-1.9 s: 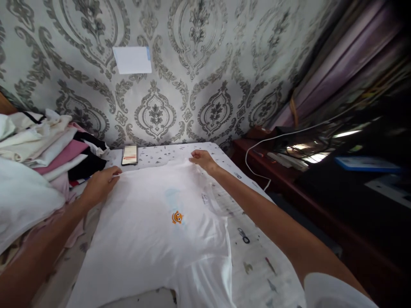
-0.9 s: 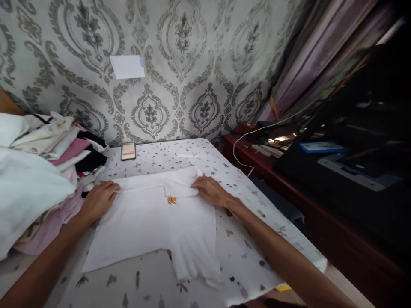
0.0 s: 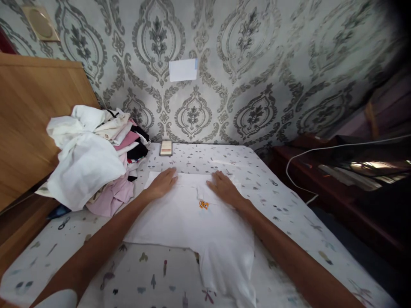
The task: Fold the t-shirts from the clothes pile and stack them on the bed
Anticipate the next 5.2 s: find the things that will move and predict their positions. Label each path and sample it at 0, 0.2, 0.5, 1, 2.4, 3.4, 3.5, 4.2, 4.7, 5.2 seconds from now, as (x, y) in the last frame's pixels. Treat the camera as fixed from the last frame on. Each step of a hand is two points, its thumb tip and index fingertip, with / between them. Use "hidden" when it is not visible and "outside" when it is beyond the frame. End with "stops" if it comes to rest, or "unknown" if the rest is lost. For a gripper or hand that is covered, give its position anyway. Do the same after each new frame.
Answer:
white t-shirt with orange print: (189, 214) (189, 214) (188, 215) (187, 216) (188, 214) (188, 213) (188, 213) (187, 213) (188, 213) (187, 199)
left hand: (174, 177)/(175, 171) (163, 179)/(161, 170) (167, 183)/(165, 171) (163, 188)/(163, 176) (129, 232)/(133, 235) (141, 209)/(143, 194) (140, 211)/(144, 198) (127, 241)/(141, 239) (130, 233)/(134, 233) (151, 194)/(149, 190)
right hand: (209, 181)/(212, 174) (211, 184)/(216, 173) (205, 190)/(204, 178) (213, 184)/(219, 176) (251, 290)/(236, 266) (239, 259)/(229, 239) (253, 261)/(243, 247) (258, 293)/(240, 292) (264, 296)/(242, 289) (229, 184)/(229, 188)

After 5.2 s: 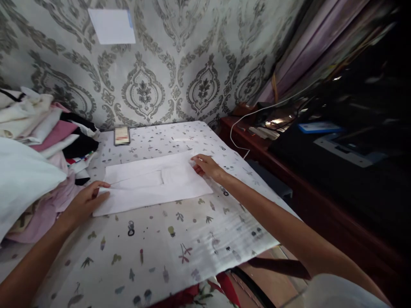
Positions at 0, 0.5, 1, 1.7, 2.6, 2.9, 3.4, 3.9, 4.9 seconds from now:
white t-shirt with orange print: (154, 183) (165, 180) (166, 184) (165, 183) (152, 180) (156, 175) (154, 175) (160, 179) (155, 180)
left hand: (111, 191)/(110, 188) (152, 172)/(150, 169) (177, 163)/(175, 164) (179, 162)/(179, 163) (113, 192)/(112, 187) (165, 203)/(161, 179) (165, 188)/(166, 170) (145, 181)/(145, 172) (119, 165)/(124, 165)
right hand: (190, 158)/(190, 162) (215, 185)/(212, 189) (213, 192)/(213, 194) (219, 189)/(213, 183) (173, 181)/(173, 169) (166, 186)/(165, 171) (166, 184)/(167, 170) (188, 179)/(191, 166) (177, 160)/(179, 153)

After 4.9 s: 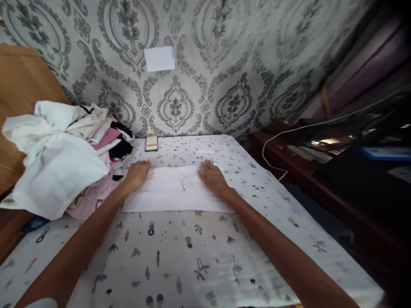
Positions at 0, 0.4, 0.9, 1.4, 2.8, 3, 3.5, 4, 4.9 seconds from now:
white t-shirt with orange print: (177, 188) (177, 189) (179, 189) (178, 189) (197, 185) (197, 186) (193, 186) (196, 184) (191, 187)
left hand: (148, 169)/(152, 169) (142, 165)/(145, 165) (149, 173)/(147, 165) (148, 179)/(147, 169) (187, 167)/(182, 167) (183, 161)/(181, 162) (181, 189)/(181, 176) (193, 201)/(188, 182) unknown

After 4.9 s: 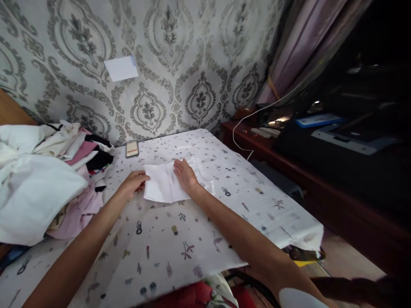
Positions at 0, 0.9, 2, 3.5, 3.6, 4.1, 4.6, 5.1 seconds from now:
white t-shirt with orange print: (172, 181) (192, 174) (188, 176) (190, 178) (189, 174) (190, 176) stops
right hand: (182, 158)/(174, 158) (195, 159)/(188, 156) (186, 178)/(187, 170) unknown

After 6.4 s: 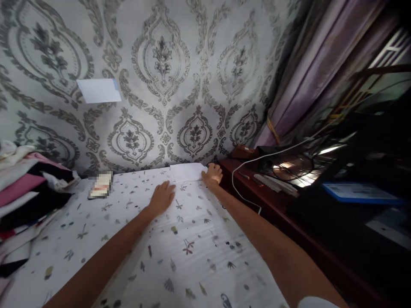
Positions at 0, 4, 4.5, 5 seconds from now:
white t-shirt with orange print: (187, 173) (175, 182) stops
pink t-shirt with yellow smiley print: (21, 186) (146, 250) (139, 260) (152, 253)
left hand: (172, 192)/(175, 186) outside (63, 252)/(79, 234) (75, 236)/(79, 224)
right hand: (200, 170)/(202, 164) (197, 233)/(195, 235) (187, 286)/(180, 273) (190, 178)/(188, 176)

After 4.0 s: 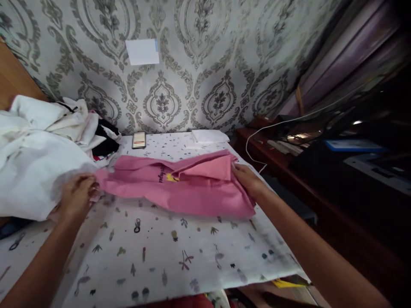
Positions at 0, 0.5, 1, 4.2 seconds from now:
pink t-shirt with yellow smiley print: (180, 184) (174, 190) (181, 187) (175, 200)
left hand: (98, 176)/(95, 179) (134, 173)/(139, 166) (136, 168)/(135, 163) (124, 153)/(122, 155)
right hand: (224, 165)/(220, 170) (214, 193)/(208, 189) (216, 136)/(214, 135) (199, 143)/(200, 142)

